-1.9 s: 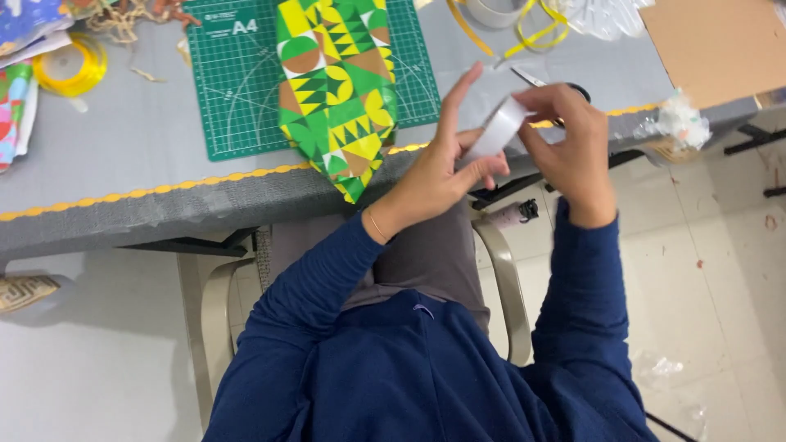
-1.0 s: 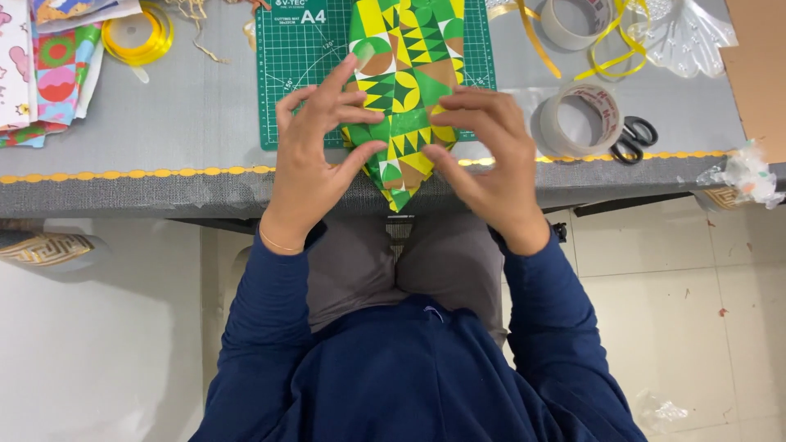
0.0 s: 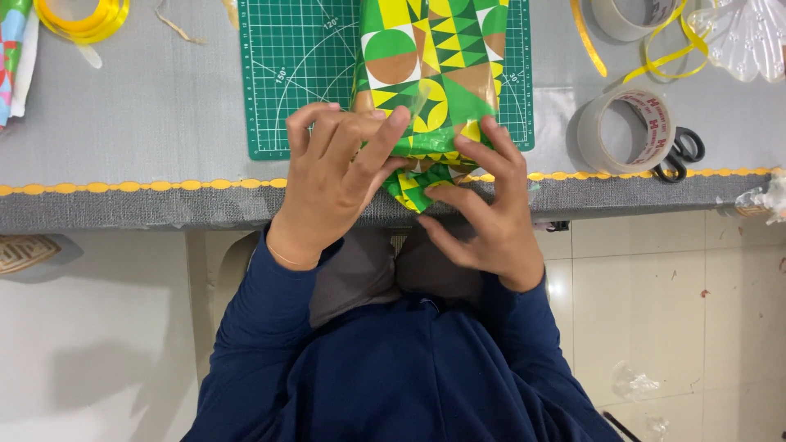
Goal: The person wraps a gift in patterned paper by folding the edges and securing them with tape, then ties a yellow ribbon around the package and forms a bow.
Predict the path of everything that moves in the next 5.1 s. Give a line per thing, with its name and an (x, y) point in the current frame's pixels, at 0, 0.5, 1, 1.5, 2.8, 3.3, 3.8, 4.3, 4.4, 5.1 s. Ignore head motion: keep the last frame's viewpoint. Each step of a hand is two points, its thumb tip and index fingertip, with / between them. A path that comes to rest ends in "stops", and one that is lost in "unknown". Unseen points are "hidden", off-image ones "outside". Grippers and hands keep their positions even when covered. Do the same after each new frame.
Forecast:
box wrapped in green and yellow patterned paper: (432, 76) (438, 72) (437, 72) (436, 65) (440, 65) (435, 61) (434, 68) (435, 60) (436, 64) (434, 80)
left hand: (406, 134)/(399, 117) (395, 154)/(388, 108) (424, 154)/(401, 102) (427, 157)/(404, 93) (428, 156)/(389, 87) (426, 157)/(397, 95) (434, 166)/(402, 103) (427, 162)/(403, 104) (429, 172)/(404, 107) (425, 194)/(406, 163)
right hand: (420, 210)/(432, 195) (440, 166)/(450, 171) (435, 159)/(451, 165) (475, 104)/(485, 98) (455, 186)/(460, 186) (437, 167)/(443, 163) (441, 161)/(468, 145) (442, 158)/(436, 163) (441, 160)/(429, 160) (457, 187)/(489, 115)

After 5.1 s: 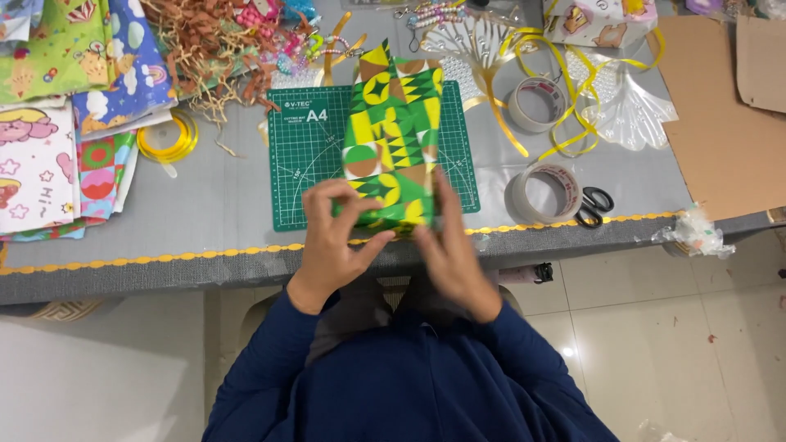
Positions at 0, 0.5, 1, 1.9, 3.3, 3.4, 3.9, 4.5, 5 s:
box wrapped in green and yellow patterned paper: (393, 150) (391, 117) (412, 155) (412, 161) (433, 183) (433, 184) (432, 192) (434, 192) (438, 202)
left hand: (395, 233)/(379, 211) (376, 172)/(336, 99) (394, 216)/(378, 165) (406, 220)/(403, 172) (420, 228)/(430, 189) (423, 228)/(432, 191) (422, 225)/(442, 197) (407, 216)/(441, 208) (406, 227)/(444, 222)
right hand: (419, 225)/(437, 171) (415, 176)/(442, 115) (425, 212)/(464, 161) (449, 209)/(450, 194) (451, 243)/(448, 239) (441, 251)/(447, 233) (452, 269)/(443, 276) (440, 188)/(459, 107) (451, 163)/(407, 149)

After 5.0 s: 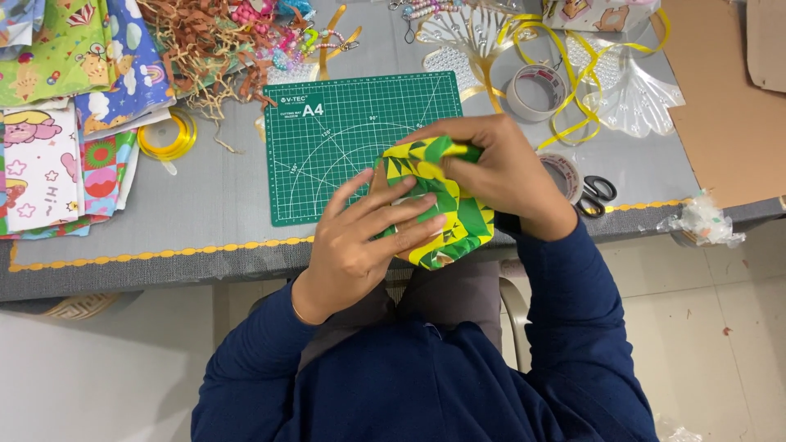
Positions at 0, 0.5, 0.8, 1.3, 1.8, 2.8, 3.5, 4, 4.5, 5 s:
left hand: (404, 224)/(441, 219) (421, 233)/(462, 229) (425, 232)/(462, 218) (385, 202)/(405, 168) (412, 156)/(414, 171) (432, 189)/(431, 174) (421, 181)/(429, 156) (443, 168)/(451, 150) (451, 182)/(450, 159) (445, 158)/(452, 157)
right hand: (449, 159)/(405, 146) (452, 154)/(423, 164) (466, 153)/(433, 135) (443, 152)/(451, 138) (435, 149)/(440, 144) (440, 140)/(419, 136) (469, 189)/(430, 162) (449, 207)/(457, 200) (429, 272)/(443, 221) (441, 205)/(458, 180)

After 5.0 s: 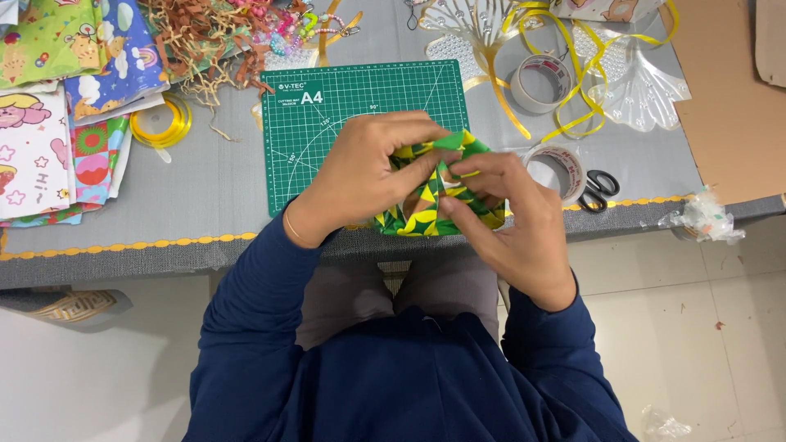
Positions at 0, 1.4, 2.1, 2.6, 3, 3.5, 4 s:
box wrapped in green and yellow patterned paper: (438, 189) (435, 180) (445, 171) (438, 189) (435, 195) (439, 193) (379, 199)
left hand: (449, 151)/(456, 149) (432, 197)/(408, 193) (470, 228)/(476, 185) (456, 216)/(454, 206) (435, 231)/(412, 216) (430, 241)/(377, 130) (397, 201)/(390, 162)
right hand: (444, 199)/(461, 173) (454, 165)/(469, 152) (449, 123)/(449, 114) (453, 183)/(442, 174) (432, 214)/(426, 211) (438, 222)/(438, 227) (430, 220)/(441, 229)

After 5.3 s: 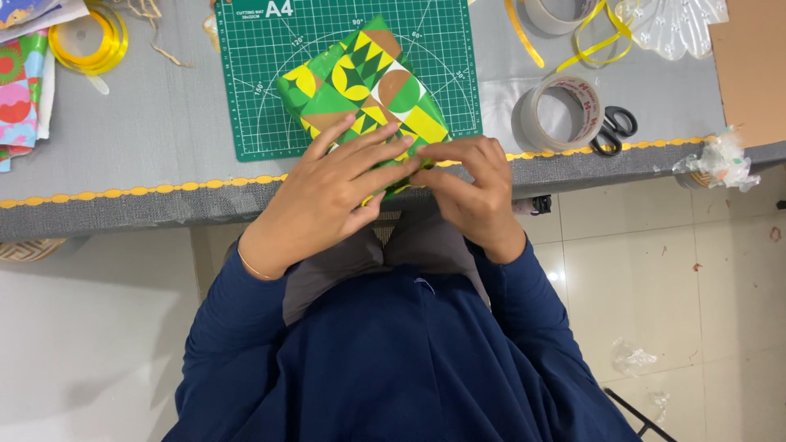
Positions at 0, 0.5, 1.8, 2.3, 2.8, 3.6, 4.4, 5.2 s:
box wrapped in green and yellow patterned paper: (364, 108) (370, 109) (413, 91) (418, 82) (418, 74) stops
roll of clear tape: (561, 113) (561, 113) (561, 113) (561, 113) (561, 113) (531, 158) (546, 180) (568, 153)
black-handled scissors: (607, 126) (607, 126) (607, 126) (607, 126) (607, 126) (607, 126) (607, 126) (647, 87)
left hand: (383, 190)/(415, 161) (407, 189)/(397, 185) (405, 167)/(384, 142) (412, 145)/(406, 144) (434, 177)/(421, 147) (572, 224)/(565, 198) (576, 203)/(596, 137) (617, 156)/(637, 115)
right hand: (427, 162)/(413, 177) (424, 167)/(415, 180) (419, 142)/(422, 149) (496, 302)/(472, 281) (595, 148)/(615, 127) (595, 217)/(615, 187) (617, 181)/(607, 181) (659, 104)/(667, 85)

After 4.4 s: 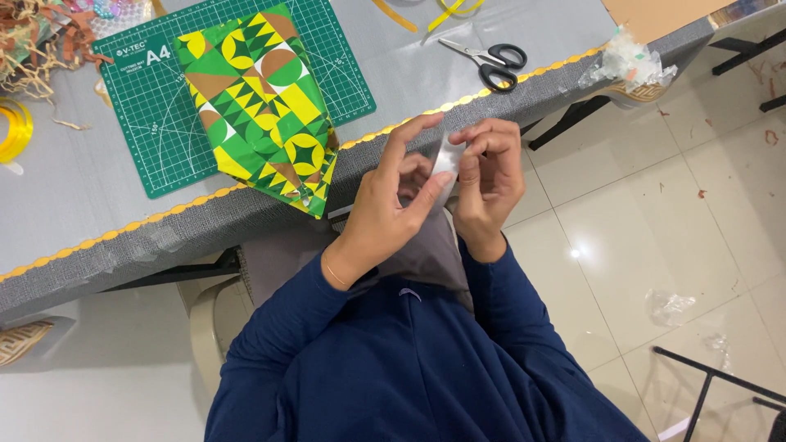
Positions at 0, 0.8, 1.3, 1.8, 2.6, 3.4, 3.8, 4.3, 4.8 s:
box wrapped in green and yellow patterned paper: (258, 106) (258, 106) (258, 106) (258, 106) (258, 106) (258, 106) (258, 106) (258, 106) (286, 122)
roll of clear tape: (442, 166) (442, 136) (432, 118) (435, 120) (434, 114) (426, 82) (406, 93) stops
black-handled scissors: (484, 60) (486, 61) (524, 75) (496, 88) (514, 65) (457, 91) stops
left hand: (443, 177)/(429, 117) (450, 127)/(451, 88) (440, 109)/(437, 69) (445, 115)/(443, 74) (441, 108)/(413, 39) (440, 134)/(368, 53) (317, 223)/(299, 164) (300, 221)/(258, 164) (326, 209)/(300, 186)
right hand: (465, 147)/(463, 149) (509, 70)/(506, 53) (534, 96)/(530, 62) (520, 109)/(512, 80) (522, 91)/(519, 56) (453, 110)/(446, 106) (391, 124)/(388, 108) (338, 158)/(335, 160) (360, 205)/(346, 198)

